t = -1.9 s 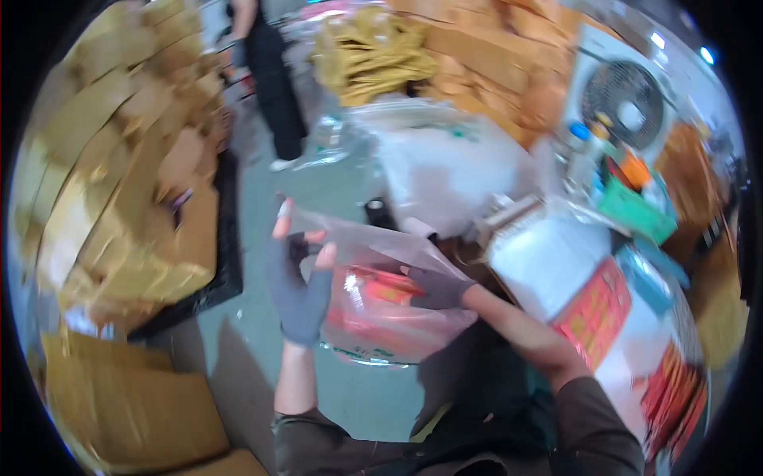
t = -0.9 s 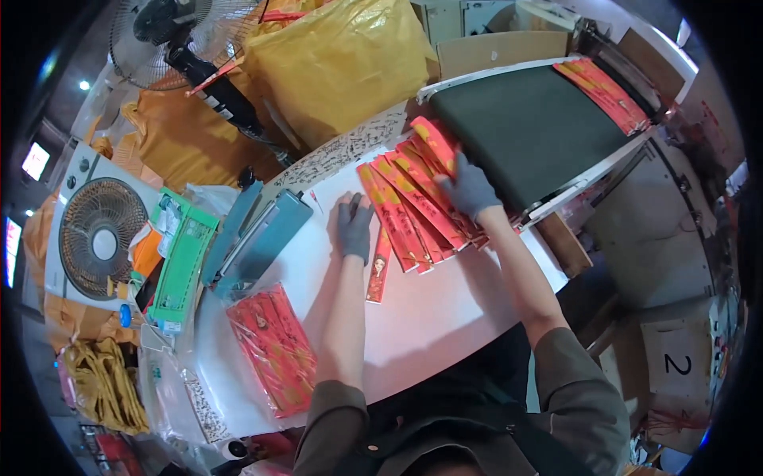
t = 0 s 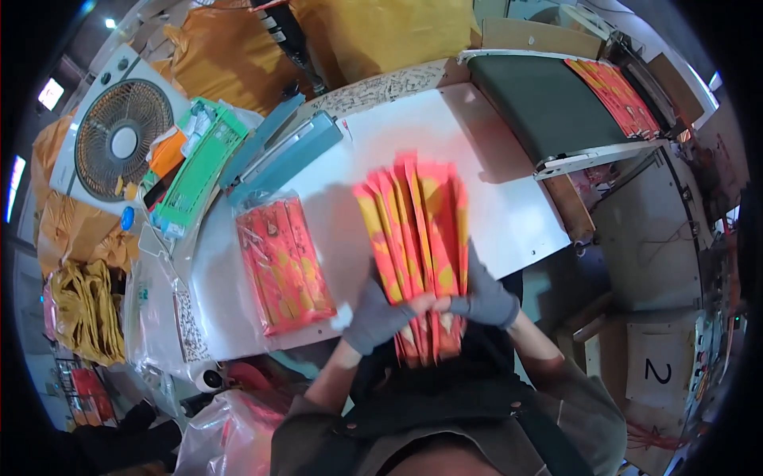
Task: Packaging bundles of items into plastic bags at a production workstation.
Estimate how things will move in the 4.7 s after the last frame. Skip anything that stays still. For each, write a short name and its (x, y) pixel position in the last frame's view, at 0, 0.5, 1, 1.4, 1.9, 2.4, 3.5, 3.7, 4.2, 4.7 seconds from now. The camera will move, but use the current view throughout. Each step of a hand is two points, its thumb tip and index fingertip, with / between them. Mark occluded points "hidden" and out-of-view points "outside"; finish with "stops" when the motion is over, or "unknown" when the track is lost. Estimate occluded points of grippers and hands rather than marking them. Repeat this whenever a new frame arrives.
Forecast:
bundle of long red packets: (417, 252) (371, 260) (338, 366) (326, 361) (327, 363) (329, 360) (337, 359) (341, 357) (351, 355) (352, 354)
small clear plastic bag: hidden hidden (208, 307) (227, 289) (217, 297) (234, 290) (260, 276) (261, 277) (268, 284) (271, 283)
left hand: (426, 300)/(412, 262) (416, 285)/(358, 199) (347, 290)/(340, 268) (217, 300)/(214, 302) (227, 283)/(230, 284) (271, 303)/(257, 293) (323, 280)/(316, 289) (321, 296)/(317, 299) (320, 292)/(311, 293) (329, 304)/(321, 302)
right hand: (431, 306)/(450, 227) (401, 291)/(435, 140) (347, 281)/(341, 282) (338, 285)/(336, 285) (337, 282)/(336, 283) (337, 283)/(335, 283) (331, 287)/(321, 277) (331, 289)/(324, 279) (334, 289)/(328, 275) (336, 284)/(329, 268)

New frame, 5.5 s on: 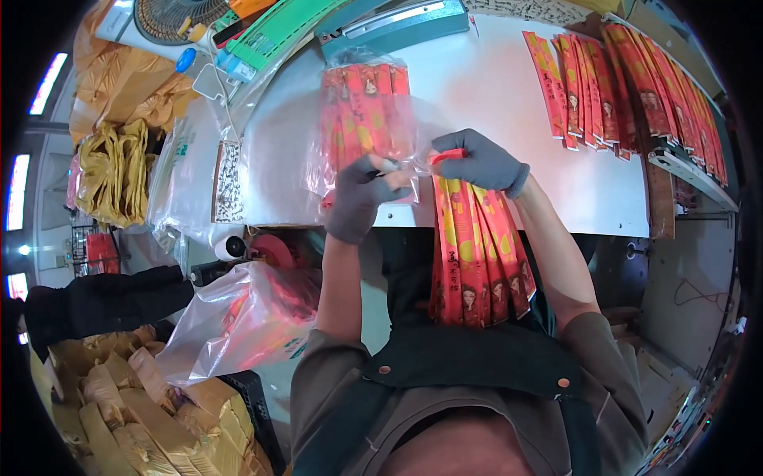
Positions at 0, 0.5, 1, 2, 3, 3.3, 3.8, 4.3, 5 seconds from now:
bundle of long red packets: (479, 244) (489, 244) (475, 232) (548, 91) (417, 66) (419, 64) (430, 82) (408, 108) (408, 108)
bundle of long red packets: (590, 93) (590, 93) (590, 93) (590, 93) (590, 93) (590, 93) (590, 93) (590, 93) (601, 66)
small clear plastic bag: (370, 145) (369, 135) (459, 172) (537, 75) (416, 63) (418, 65) (429, 80) (408, 106) (408, 106)
blue heat sealer with hinged arm: (393, 24) (393, 24) (393, 24) hidden (378, 23) (388, 25) (396, 20) stops
left hand: (400, 176)/(396, 173) (448, 149)/(433, 142) (458, 279)/(437, 272) (522, 67)/(508, 40) (395, 48)/(407, 45) (410, 40)/(413, 40) (428, 62)/(429, 60) (511, 69)/(491, 51) (571, 82)/(558, 73)
right hand: (440, 170)/(434, 162) (465, 171)/(448, 146) (491, 257)/(494, 201) (558, 125)/(555, 30) outside outside outside (654, 98)/(667, 87) (583, 85)/(598, 78)

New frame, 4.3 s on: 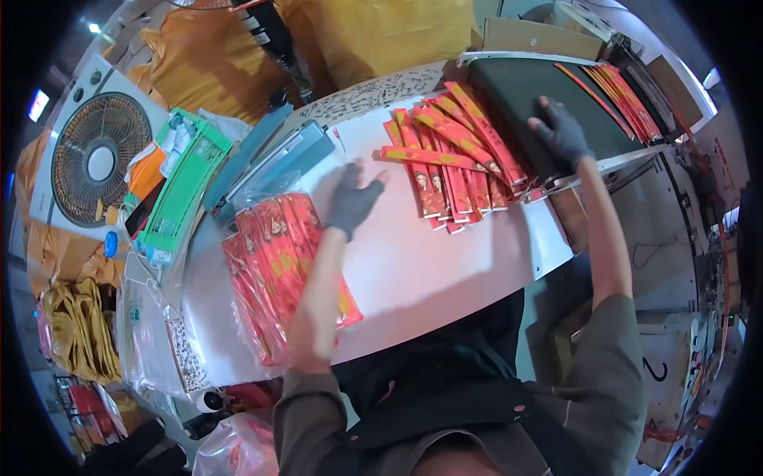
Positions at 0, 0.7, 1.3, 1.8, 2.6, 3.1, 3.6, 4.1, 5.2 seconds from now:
bundle of long red packets: (455, 161) (450, 165) (472, 207) (445, 254) (420, 343) (421, 339) (419, 333) (421, 335) (406, 351)
small clear plastic bag: hidden hidden hidden (212, 335) (212, 335) (221, 327) (274, 300) (283, 306) (279, 318)
left hand: (373, 179)/(352, 164) (432, 162)/(419, 157) (478, 308)/(437, 250) (466, 319)/(395, 220) (217, 334)/(217, 326) (210, 327)/(210, 329) (337, 313)/(327, 311) (339, 304)/(344, 305) (331, 324)/(311, 316)
right hand: (523, 118)/(534, 94) (450, 148)/(465, 127) (481, 283)/(490, 224) (462, 331)/(487, 157) (375, 293)/(372, 294) (376, 287)/(374, 288) (368, 292)/(346, 275) (372, 280)/(364, 271) (346, 313)/(327, 304)

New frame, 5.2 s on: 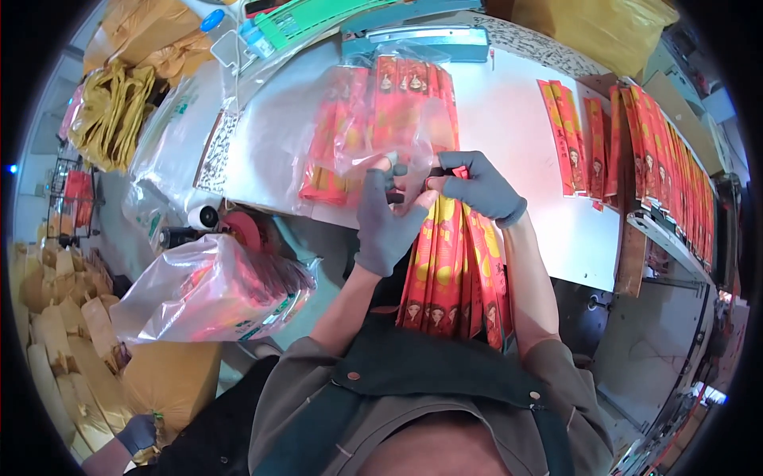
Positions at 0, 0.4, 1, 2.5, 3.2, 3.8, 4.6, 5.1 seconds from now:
bundle of long red packets: (457, 262) (457, 265) (463, 264) (526, 130) (491, 139) (445, 100) (422, 118) (422, 118)
bundle of long red packets: (638, 149) (638, 149) (638, 149) (638, 149) (638, 149) (638, 149) (598, 112) (599, 132)
small clear plastic bag: (381, 143) (364, 145) (370, 161) (543, 120) (489, 106) (444, 96) (423, 116) (423, 116)
left hand: (421, 184)/(405, 166) (406, 182)/(392, 188) (402, 180)/(408, 176) (484, 12)/(465, 17) (496, 175)/(478, 106) (419, 64)/(419, 61) (402, 70)/(384, 48) (549, 90)/(521, 80)
right hand: (437, 185)/(422, 168) (439, 187)/(423, 169) (453, 185)/(447, 182) (637, 171)/(644, 154) (493, 21)/(521, 25) (457, 6)/(469, 11) (600, 95)/(622, 81) (607, 133)/(627, 140)

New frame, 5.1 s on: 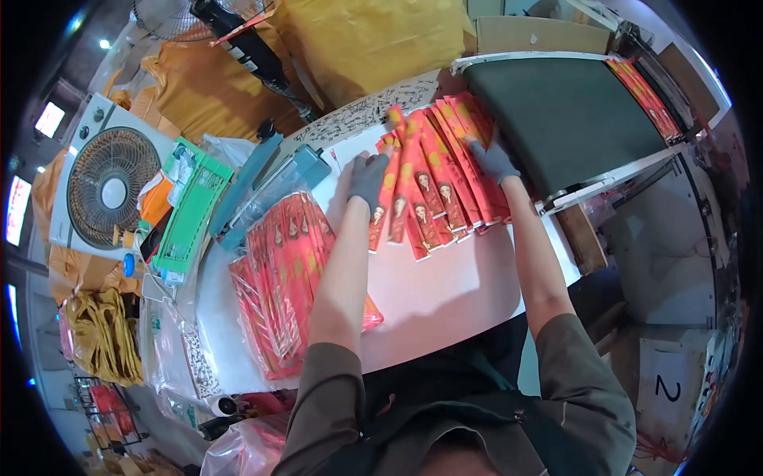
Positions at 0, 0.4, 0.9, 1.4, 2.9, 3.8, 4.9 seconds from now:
bundle of long red packets: (435, 173) (446, 280) (445, 262) (431, 365) (406, 357) stops
small clear plastic bag: hidden hidden hidden (207, 387) (227, 372) (255, 375) (254, 400)
left hand: (388, 148)/(367, 152) (441, 280)/(434, 261) (453, 373)/(454, 308) (438, 393)/(428, 315) (284, 330)/(277, 328) (294, 339)/(292, 340) (286, 342)/(279, 340)
right hand: (464, 136)/(491, 116) (470, 280)/(467, 241) (455, 348)/(446, 255) (432, 371)/(399, 300) (349, 330)/(349, 327) (349, 333)/(348, 330) (357, 326)/(353, 321)

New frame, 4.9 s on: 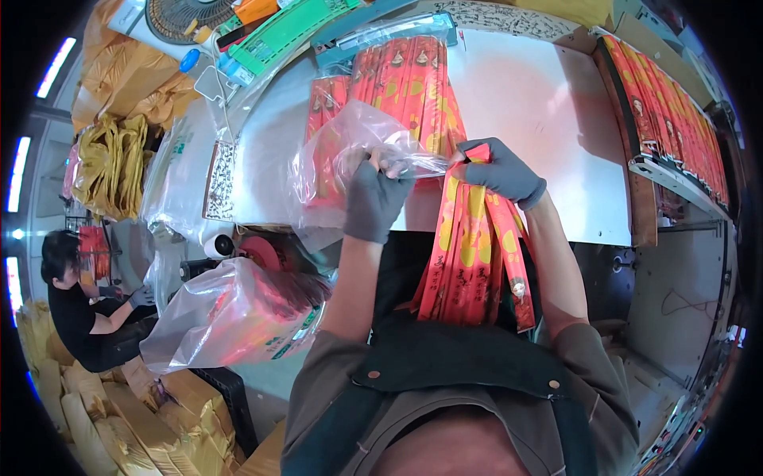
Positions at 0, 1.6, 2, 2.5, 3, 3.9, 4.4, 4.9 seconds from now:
bundle of long red packets: (411, 101) (411, 101) (411, 101) (411, 101) (411, 101) (406, 174) (292, 277) hidden
bundle of long red packets: (475, 244) (535, 139) (476, 125) (440, 120) (435, 93) (434, 112) (295, 205) (171, 326)
small clear plastic bag: (411, 99) (411, 99) (411, 99) (411, 99) (411, 99) (407, 175) (294, 275) hidden
small clear plastic bag: (358, 161) (535, 135) (471, 97) (420, 74) (414, 47) (412, 99) (226, 248) (141, 372)
left hand: (376, 155)/(370, 148) (560, 7)/(525, 1) (590, 173)/(594, 141) (432, 80)/(435, 75) (397, 61)/(406, 60) (409, 77)/(407, 71) (180, 249)/(166, 238) (170, 367)/(159, 353)

